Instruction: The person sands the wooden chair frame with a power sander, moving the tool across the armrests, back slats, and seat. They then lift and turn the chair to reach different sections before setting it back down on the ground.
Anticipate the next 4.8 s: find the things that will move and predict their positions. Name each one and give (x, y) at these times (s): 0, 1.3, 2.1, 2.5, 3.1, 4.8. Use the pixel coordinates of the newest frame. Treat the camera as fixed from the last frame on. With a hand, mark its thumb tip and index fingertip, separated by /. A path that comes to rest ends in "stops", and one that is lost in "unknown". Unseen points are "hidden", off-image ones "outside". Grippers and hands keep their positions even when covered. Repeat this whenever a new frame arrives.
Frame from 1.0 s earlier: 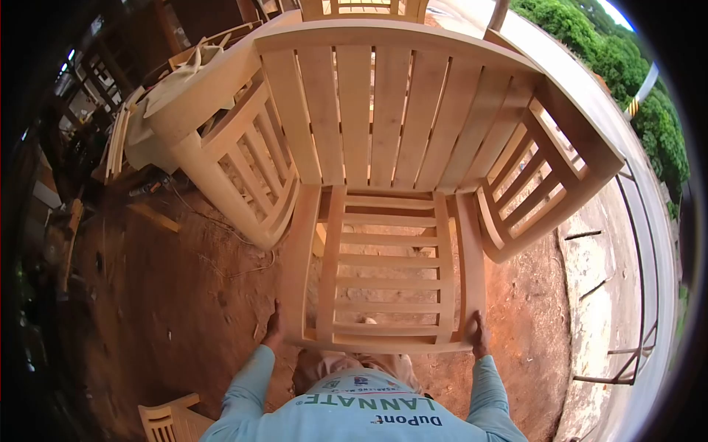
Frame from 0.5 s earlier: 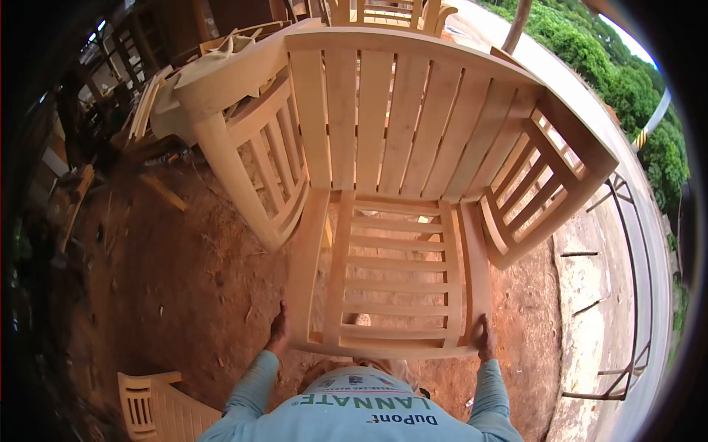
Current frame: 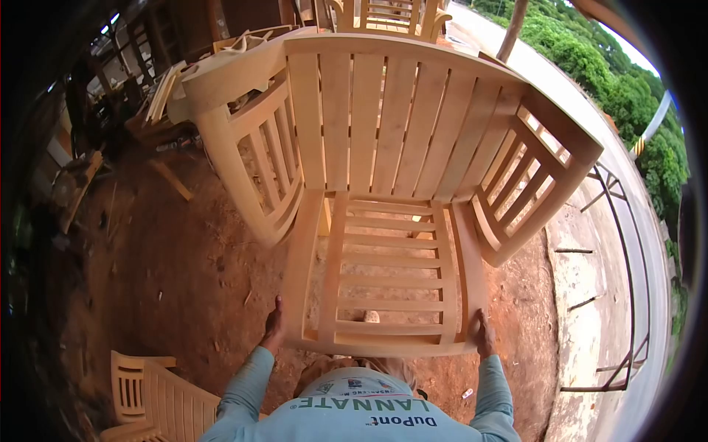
slatted wooden armchair: (383, 196) (391, 202) (388, 204) (404, 199) (408, 135) (402, 113)
left hand: (280, 294)/(288, 310) (270, 302)/(276, 317) (262, 306)/(277, 312) (210, 288)/(250, 275) (212, 40)/(214, 36) outside
right hand: (479, 312)/(478, 320) (483, 321)/(474, 336) (492, 328)/(480, 334) (571, 308)/(558, 295) (618, 151)/(603, 145) (556, 22)/(543, 13)

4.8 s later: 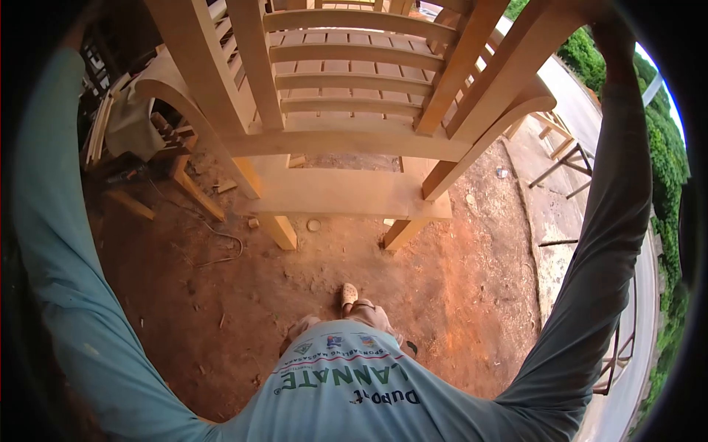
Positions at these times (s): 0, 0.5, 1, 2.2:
slatted wooden armchair: (352, 119) (351, 116) (351, 113) (337, 95)

